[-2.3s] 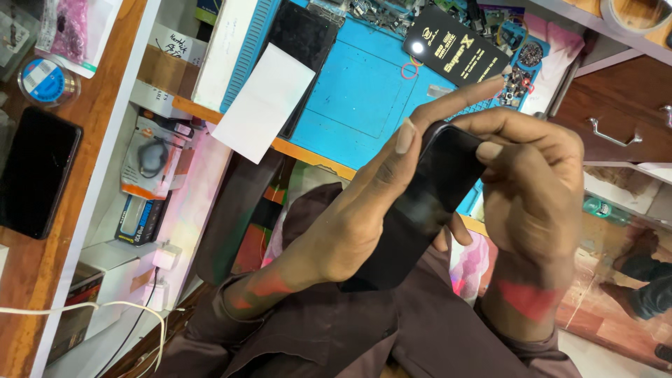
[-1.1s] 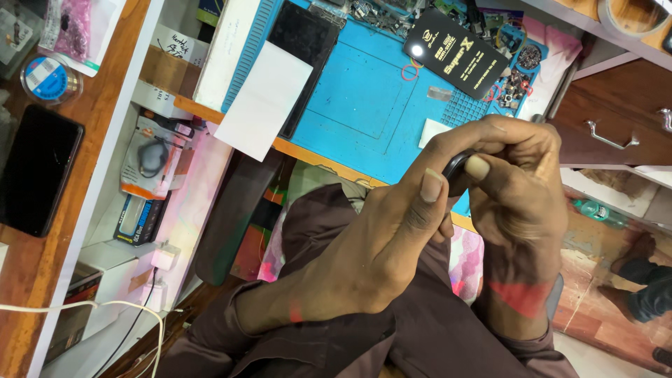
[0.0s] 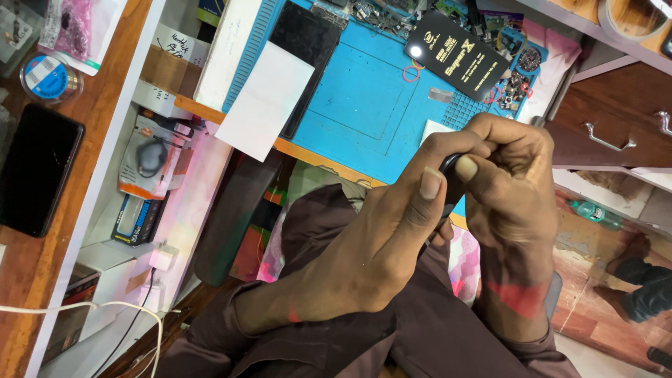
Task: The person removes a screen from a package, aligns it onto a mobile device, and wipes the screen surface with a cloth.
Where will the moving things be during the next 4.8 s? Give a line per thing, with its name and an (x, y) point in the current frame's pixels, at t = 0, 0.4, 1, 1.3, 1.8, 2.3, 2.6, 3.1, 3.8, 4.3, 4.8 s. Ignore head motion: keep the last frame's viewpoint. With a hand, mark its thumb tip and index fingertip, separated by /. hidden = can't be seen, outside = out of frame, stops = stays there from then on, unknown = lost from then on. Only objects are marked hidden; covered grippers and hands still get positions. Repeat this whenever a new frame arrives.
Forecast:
black smartphone: (449, 189) (448, 193) (439, 213) (427, 213) (434, 212) (437, 218) (435, 220) (430, 208) (407, 245) (409, 236) (400, 236)
small white cloth: (436, 132) (436, 132) (436, 132) (436, 132) (436, 132) (436, 132) (436, 132) (436, 132) (436, 132) (471, 137) (453, 185)
left hand: (431, 158)/(486, 152) (430, 158)/(482, 149) (421, 164)/(480, 141) (406, 136)/(466, 131) (420, 156)/(451, 102) (437, 161)/(455, 128) (440, 160)/(455, 138) (420, 140)/(441, 112) (431, 209)/(437, 181) (384, 160)/(445, 163) (390, 171)/(433, 148)
right hand: (463, 159)/(461, 170) (462, 160)/(459, 173) (461, 155)/(457, 163) (511, 161)/(473, 131) (492, 165)/(468, 124) (492, 173)/(474, 140) (487, 176)/(475, 145) (478, 171)/(470, 128) (470, 161)/(441, 168) (477, 162)/(478, 145) (452, 197)/(449, 156)

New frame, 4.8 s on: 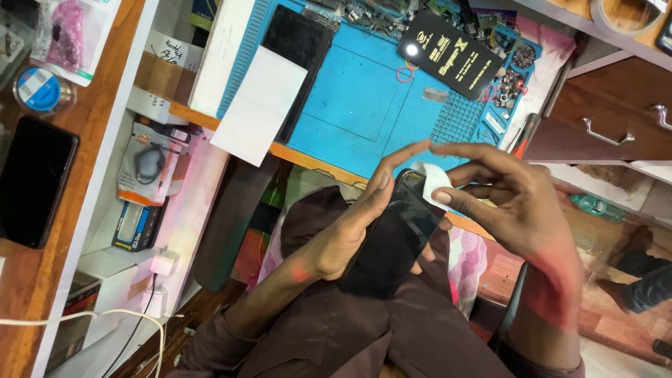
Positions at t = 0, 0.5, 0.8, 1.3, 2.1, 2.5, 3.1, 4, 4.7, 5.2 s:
black smartphone: (393, 235) (395, 241) (395, 244) (397, 248) (407, 267) (399, 285) (408, 258) (462, 210) (470, 224) (450, 215)
small white cloth: (434, 183) (421, 187) (419, 190) (418, 193) (435, 183) (436, 204) (458, 160) (494, 195) (483, 210) (454, 184)
left hand: (380, 170)/(424, 147) (388, 181)/(423, 140) (389, 189)/(425, 140) (386, 196)/(408, 133) (369, 205)/(429, 111) (343, 211)/(417, 117) (340, 169)/(425, 106) (422, 96)/(523, 128) (448, 104)/(552, 130) (431, 106)/(503, 126)
right hand: (444, 195)/(440, 154) (422, 187)/(422, 181) (423, 188)/(417, 178) (424, 200)/(418, 188) (433, 175)/(425, 158) (436, 204)/(418, 174) (469, 151)/(453, 144) (447, 221)/(475, 201) (449, 232)/(474, 209) (437, 208)/(449, 193)

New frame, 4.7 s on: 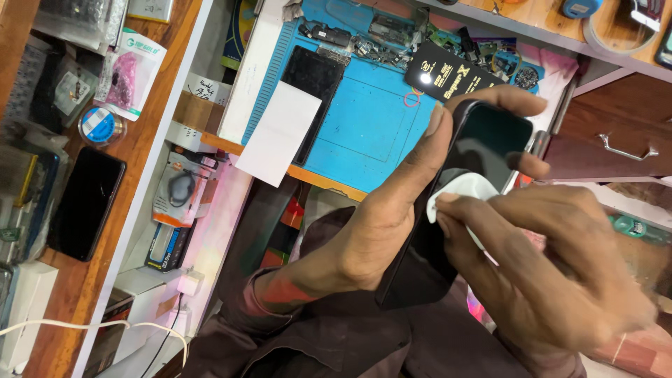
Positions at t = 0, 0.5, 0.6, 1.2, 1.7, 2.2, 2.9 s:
black smartphone: (452, 205) (436, 200) (436, 199) (433, 203) (380, 157) (379, 153) (377, 147)
small white cloth: (462, 193) (442, 175) (441, 177) (436, 185) (472, 141) (452, 132) (452, 132)
left hand: (423, 106)/(516, 126) (411, 109)/(478, 126) (409, 114)/(479, 126) (403, 112)/(470, 133) (370, 108)/(409, 117) (388, 126)/(397, 117) (386, 120)/(388, 108)
right hand: (441, 219)/(458, 196) (431, 201)/(437, 184) (430, 199)/(439, 186) (422, 221)/(425, 202) (478, 156)/(480, 136) outside outside

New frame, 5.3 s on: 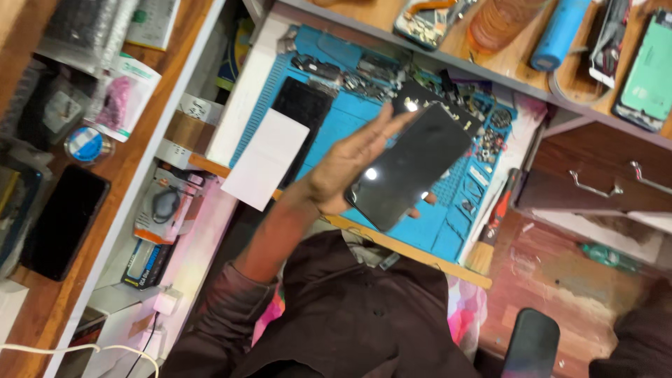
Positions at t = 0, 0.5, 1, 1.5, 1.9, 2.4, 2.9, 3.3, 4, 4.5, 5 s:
black smartphone: (411, 167) (383, 169) (372, 175) (375, 174) (368, 179) stops
small white cloth: (436, 167) (436, 167) (436, 167) (436, 167) (436, 167) (445, 160) (450, 163) stops
black marker pen: hidden hidden hidden (533, 176) (404, 178) (394, 164) (403, 195) (406, 193) (419, 191) (430, 168) (467, 154)
left hand: (378, 107)/(432, 112) (364, 118)/(407, 126) (382, 131)/(384, 151) (398, 187)/(390, 159) (404, 181)/(404, 170) (393, 176)/(390, 148) (392, 193)/(409, 178) (393, 188)/(396, 179) (401, 204)/(415, 176) (397, 152)/(395, 149) (362, 130)/(367, 124)

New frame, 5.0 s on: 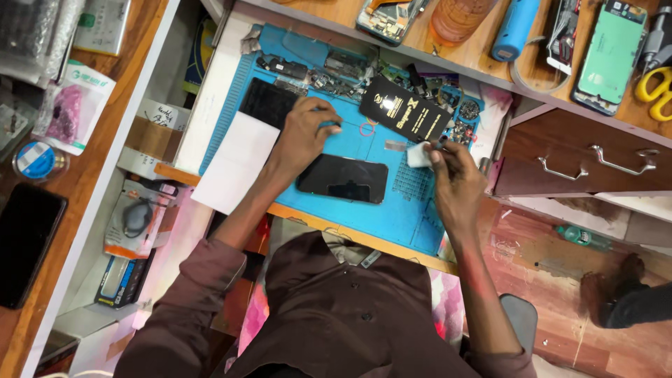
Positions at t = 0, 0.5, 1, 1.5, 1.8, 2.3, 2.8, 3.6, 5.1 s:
black marker pen: (441, 147) (447, 157) (442, 161) (411, 188) (402, 193) (403, 199) (404, 199) (406, 204) (405, 207)
thin metal razor blade: (396, 146) (399, 151) (392, 159) (349, 182) (351, 191) (358, 201) (361, 206) stops
left hand: (336, 128)/(341, 122) (390, 150)/(392, 141) (399, 153)/(401, 139) (378, 162)/(372, 172) (384, 170)/(375, 184) (394, 175)/(387, 188) (400, 181)/(392, 193) (400, 186)/(390, 198) (400, 188)/(387, 202)
right hand: (436, 152)/(438, 145) (445, 162)/(445, 153) (441, 174)/(440, 158) (423, 196)/(421, 177) (424, 199)/(428, 179) (435, 196)/(440, 179) (443, 192)/(441, 176) (454, 190)/(449, 186) (449, 193)/(454, 190)

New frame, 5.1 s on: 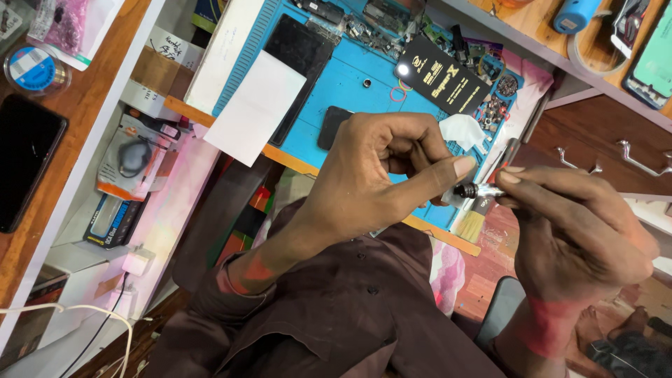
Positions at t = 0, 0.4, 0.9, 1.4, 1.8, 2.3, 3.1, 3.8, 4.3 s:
black smartphone: (335, 128) (335, 128) (335, 128) (335, 128) (335, 128) (335, 128) (335, 128) (335, 128) (380, 144)
black marker pen: (481, 191) (482, 191) (507, 195) (528, 145) (579, 34) (558, 18) (571, 12) stops
thin metal razor blade: (458, 189) (457, 190) (461, 189) (448, 193) (437, 176) (433, 174) (433, 183) (429, 196) (463, 176)
left hand: (466, 168)/(442, 182) (467, 171)/(444, 185) (467, 171)/(442, 187) (453, 172)/(438, 182) (440, 161)/(425, 172) (436, 157)/(421, 170) (436, 170)/(422, 176) (442, 178)/(425, 190) (389, 184)/(400, 115)
right hand: (505, 182)/(514, 179) (519, 183)/(520, 179) (523, 187)/(530, 182) (529, 149)/(527, 140) (567, 44)/(577, 37) (551, 23)/(565, 10) (521, 112)/(516, 105) (451, 185)/(436, 169) (487, 178)/(482, 164)

